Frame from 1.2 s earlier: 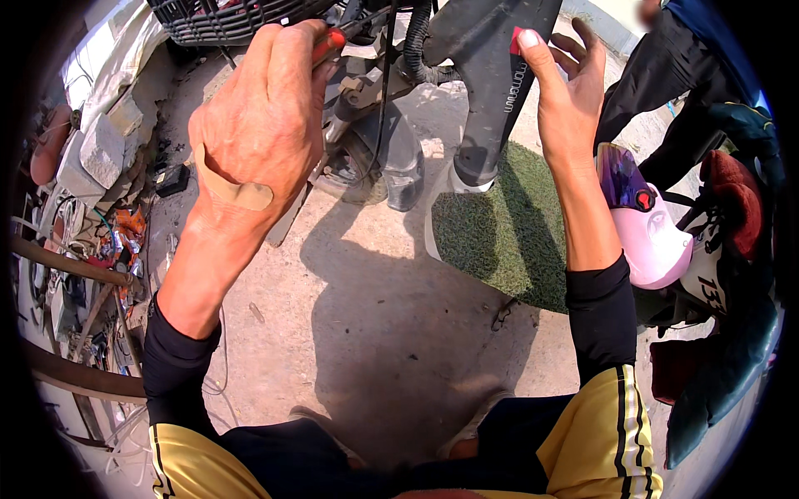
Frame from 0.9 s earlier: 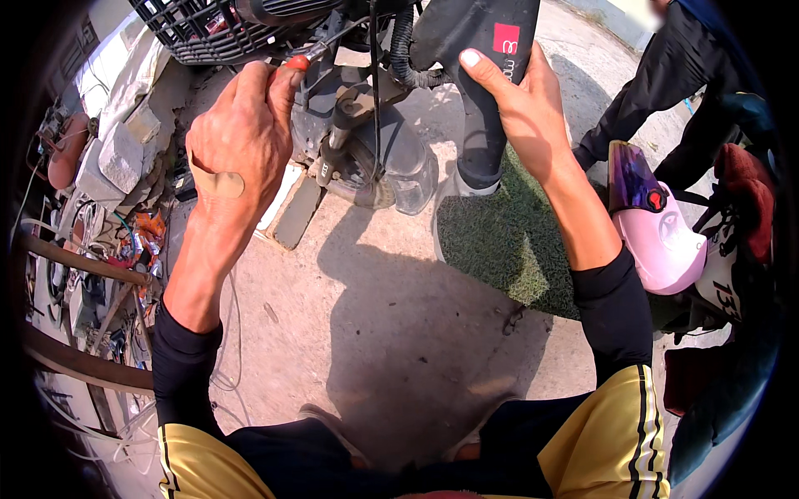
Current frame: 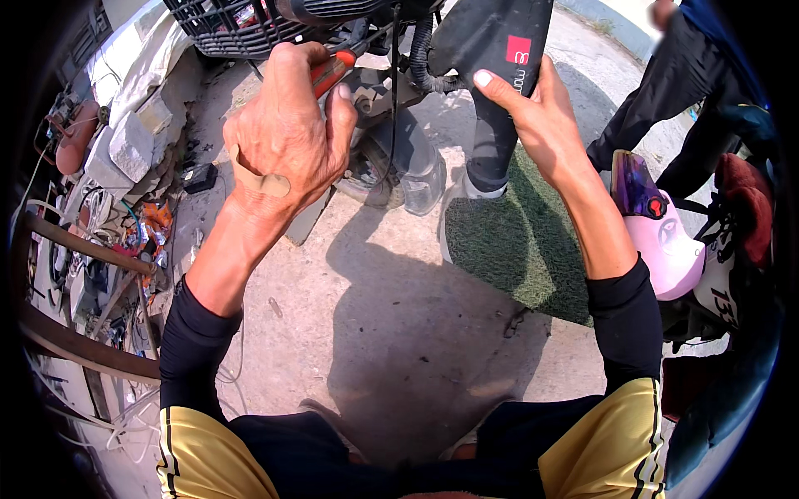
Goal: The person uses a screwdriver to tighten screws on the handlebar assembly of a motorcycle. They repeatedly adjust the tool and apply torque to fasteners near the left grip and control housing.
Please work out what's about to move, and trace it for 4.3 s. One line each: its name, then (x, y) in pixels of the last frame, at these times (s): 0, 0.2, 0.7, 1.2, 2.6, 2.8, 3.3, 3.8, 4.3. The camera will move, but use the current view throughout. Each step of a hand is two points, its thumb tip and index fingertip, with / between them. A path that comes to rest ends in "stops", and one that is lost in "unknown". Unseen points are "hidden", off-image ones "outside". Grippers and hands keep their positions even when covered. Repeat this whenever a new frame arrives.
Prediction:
red-handled screwdriver: (343, 60) (343, 62) (344, 59) (345, 56) (370, 74) (368, 68) (358, 74) (348, 80) (311, 211)
left hand: (348, 75)/(324, 55) (345, 80)/(320, 76) (359, 94)/(348, 72) (357, 79)/(322, 67) (375, 126)/(355, 99) (378, 118)/(354, 89) (383, 100)/(359, 74) (338, 88)/(330, 69) (286, 214)/(298, 186)
right hand: (479, 77)/(506, 60) (480, 77)/(509, 58) (497, 72)/(515, 56) (520, 73)/(532, 57) (506, 70)/(525, 51) (510, 71)/(528, 52) (508, 72)/(529, 51) (483, 71)/(513, 50) (473, 198)/(511, 119)

